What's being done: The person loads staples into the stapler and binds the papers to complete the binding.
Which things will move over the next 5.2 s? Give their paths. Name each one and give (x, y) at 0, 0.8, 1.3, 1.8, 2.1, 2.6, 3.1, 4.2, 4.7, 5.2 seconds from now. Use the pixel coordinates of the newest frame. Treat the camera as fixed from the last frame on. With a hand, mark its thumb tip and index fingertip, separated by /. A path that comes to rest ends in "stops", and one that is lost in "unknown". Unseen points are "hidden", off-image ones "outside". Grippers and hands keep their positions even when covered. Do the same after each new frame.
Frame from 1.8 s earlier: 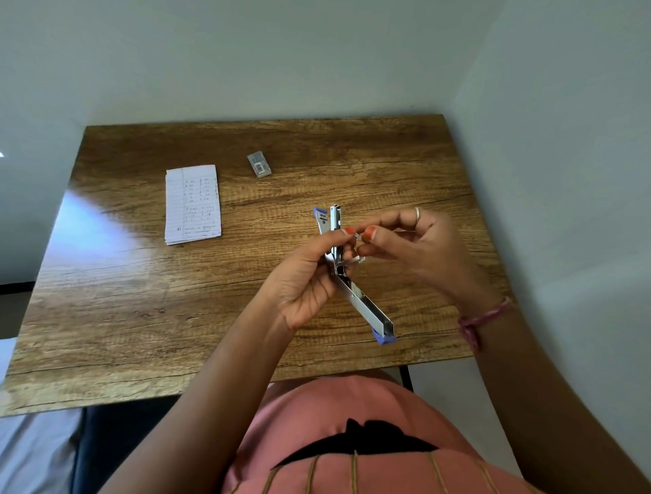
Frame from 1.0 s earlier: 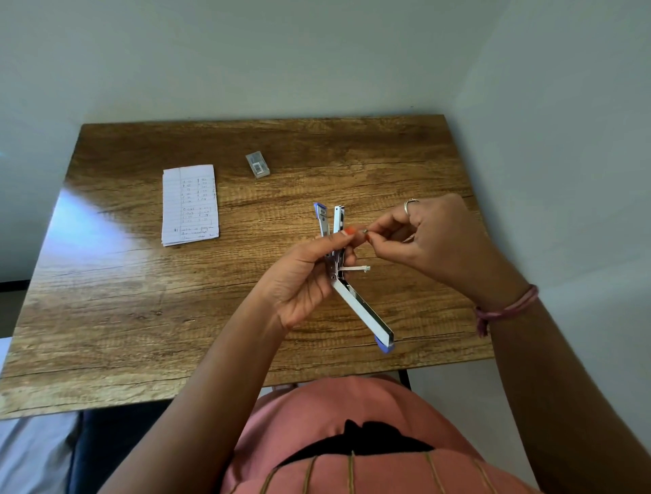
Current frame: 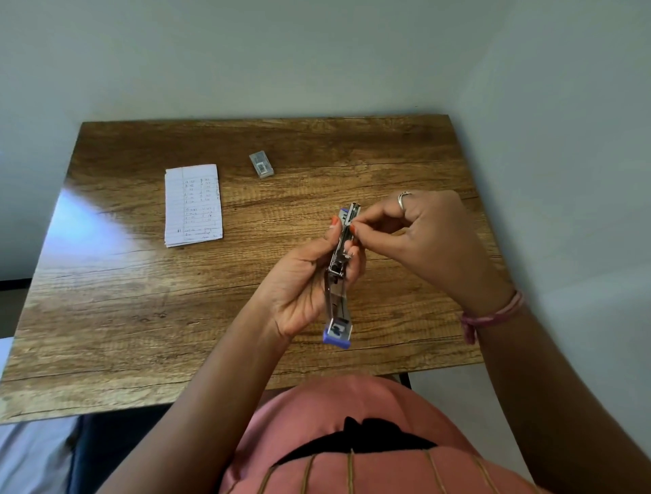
silver stapler with blue tips: (337, 273) (336, 284) (329, 285) (330, 286) (336, 291) (339, 293) (338, 294) (334, 296) (337, 296) (339, 284)
left hand: (351, 225)/(365, 222) (348, 238)/(369, 236) (343, 247)/(348, 244) (342, 245)/(360, 241) (350, 250)/(368, 248) (350, 256)/(372, 251) (348, 258)/(372, 255) (348, 264)/(369, 258) (350, 266)/(371, 263) (347, 252)/(367, 249)
right hand: (354, 223)/(351, 221) (346, 234)/(344, 239) (340, 247)/(339, 249) (356, 243)/(356, 228) (350, 249)/(356, 227) (349, 250)/(358, 228) (351, 250)/(355, 225) (366, 237)/(364, 226) (363, 236)/(362, 227) (334, 273)/(355, 212)

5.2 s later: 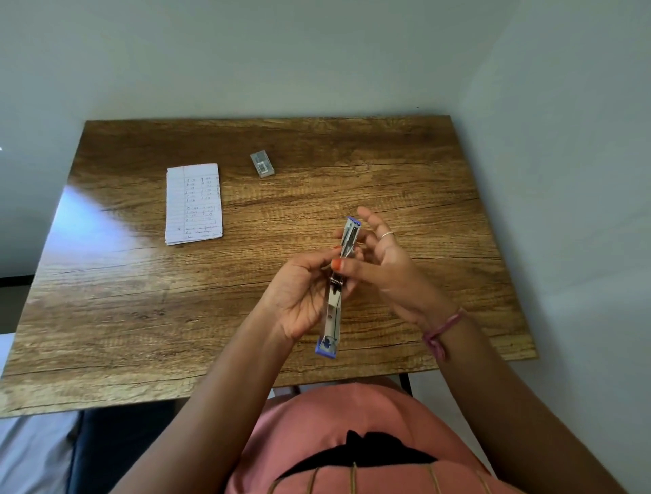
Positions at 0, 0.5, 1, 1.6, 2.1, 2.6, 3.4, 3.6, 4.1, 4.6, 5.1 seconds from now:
silver stapler with blue tips: (337, 283) (322, 270) (334, 259) (337, 252) (337, 259) (342, 254) (316, 253) (314, 251) (313, 244) (311, 246) (311, 239)
left hand: (344, 251)/(365, 249) (327, 239)/(348, 233) (322, 235)/(335, 226) (332, 257)/(341, 247) (330, 266)/(334, 263) (283, 254)/(284, 250) (290, 240)/(296, 231) (290, 237)/(292, 224) (295, 237)/(298, 216) (294, 235)/(296, 220) (242, 209)/(244, 198)
right hand: (331, 272)/(354, 212) (340, 288)/(349, 210) (315, 284)/(334, 211) (344, 227)/(311, 235) (345, 224)/(315, 234) (345, 220)/(317, 235) (331, 203)/(285, 233) (319, 206)/(285, 238) (317, 201)/(288, 233) (312, 202)/(289, 235) (316, 199)/(291, 225)

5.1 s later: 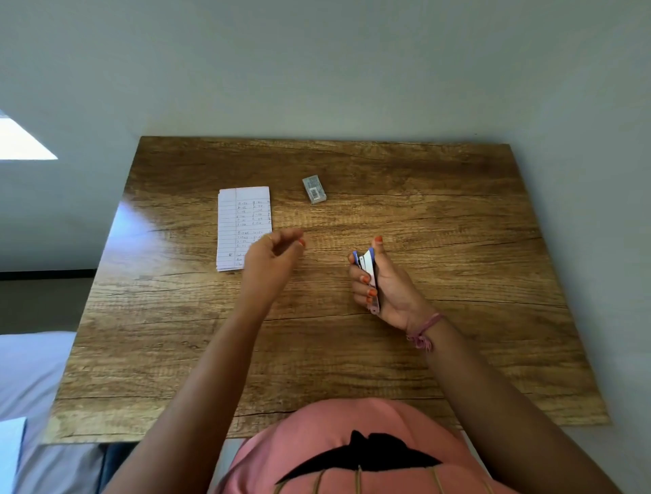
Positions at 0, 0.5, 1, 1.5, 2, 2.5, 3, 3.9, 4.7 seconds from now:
silver stapler with blue tips: (369, 278) (365, 276) (364, 274) (374, 281) (397, 302) (427, 317) (435, 317) (439, 315) (434, 322)
lined handwritten papers: (244, 225) (246, 226) (246, 231) (266, 232) (351, 259) (386, 270) (397, 273) (384, 284) (370, 296)
left hand: (299, 242)/(300, 229) (248, 223)/(213, 230) (263, 238)/(227, 232) (266, 236)/(264, 227) (347, 266)/(326, 212) (387, 291)/(391, 244) (393, 298)/(403, 247) (377, 304)/(393, 240) (398, 296)/(377, 206)
right hand: (376, 236)/(349, 262) (375, 234)/(340, 258) (376, 232)/(331, 249) (381, 240)/(342, 256) (396, 268)/(364, 273) (429, 287)/(394, 283) (431, 287)/(400, 287) (432, 287)/(409, 290) (420, 296)/(414, 306)

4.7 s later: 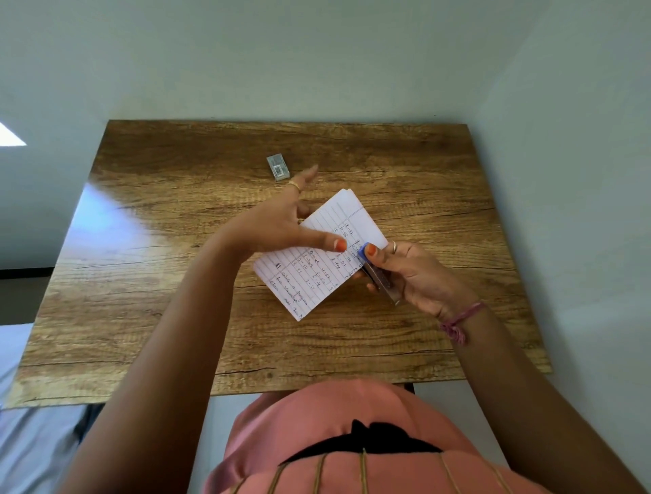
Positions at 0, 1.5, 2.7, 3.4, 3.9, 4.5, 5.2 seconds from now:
lined handwritten papers: (320, 255) (314, 257) (320, 216) (321, 250) (322, 254) (331, 254) (329, 269)
left hand: (340, 247)/(326, 171) (316, 254)/(317, 250) (317, 215)/(322, 207) (299, 225)/(317, 225) (302, 228)/(318, 232) (310, 233)/(321, 225) (337, 248)/(337, 242)
right hand: (366, 251)/(360, 260) (363, 249)/(348, 258) (343, 231)/(342, 225) (357, 237)/(349, 239) (348, 255)/(353, 232) (359, 254)/(360, 230) (355, 263)/(350, 242)

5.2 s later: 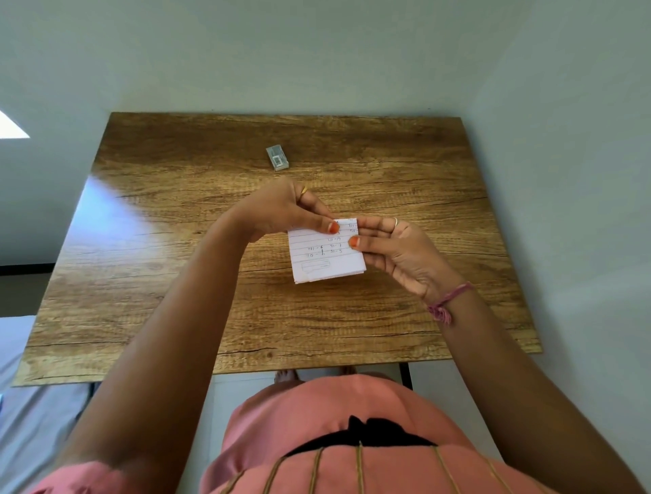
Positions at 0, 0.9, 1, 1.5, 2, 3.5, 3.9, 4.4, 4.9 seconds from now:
silver stapler with blue tips: hidden hidden hidden hidden hidden (358, 221) (352, 212) (353, 205) (351, 207)
lined handwritten papers: (327, 251) (342, 248) (347, 247) (338, 245) (333, 245) (333, 174) (338, 170) (339, 162) (347, 165)
left hand: (334, 229)/(334, 224) (334, 234)/(326, 230) (329, 234)/(320, 231) (325, 236)/(315, 232) (340, 214)/(336, 215) (317, 186)/(316, 162) (325, 182)/(326, 154) (325, 174)/(324, 149) (334, 177)/(335, 150)
right hand: (352, 244)/(347, 225) (358, 219)/(354, 216) (362, 218)/(357, 214) (359, 244)/(356, 238) (361, 242)/(358, 229) (362, 206)/(342, 211) (354, 185)/(335, 198) (357, 177)/(333, 190) (350, 181)/(335, 192)

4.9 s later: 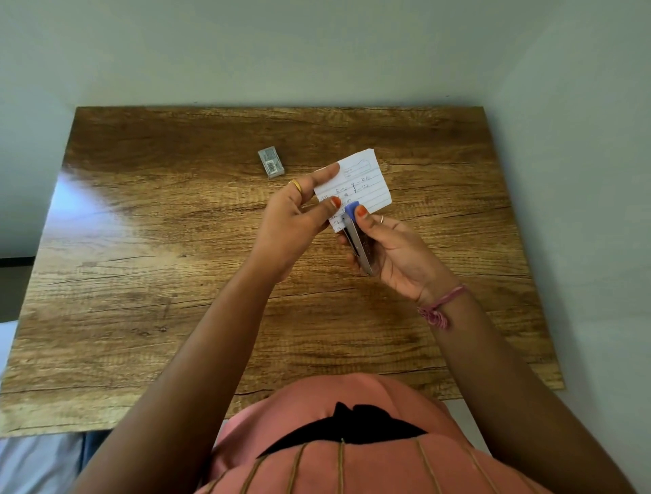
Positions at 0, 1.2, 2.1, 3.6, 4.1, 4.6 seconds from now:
silver stapler with blue tips: (357, 239) (354, 243) (372, 233) (364, 231) (372, 219) (371, 224)
lined handwritten papers: (352, 187) (347, 186) (344, 188) (337, 182) (352, 167) (348, 167)
left hand: (337, 203)/(338, 167) (346, 205)/(350, 206) (324, 190)/(337, 192) (367, 206)/(362, 187) (348, 207)/(353, 196) (345, 204)/(350, 205)
right hand: (356, 212)/(338, 218) (344, 214)/(335, 214) (376, 205)/(349, 210) (353, 204)/(343, 204) (377, 191)/(353, 192) (379, 194)/(351, 199)

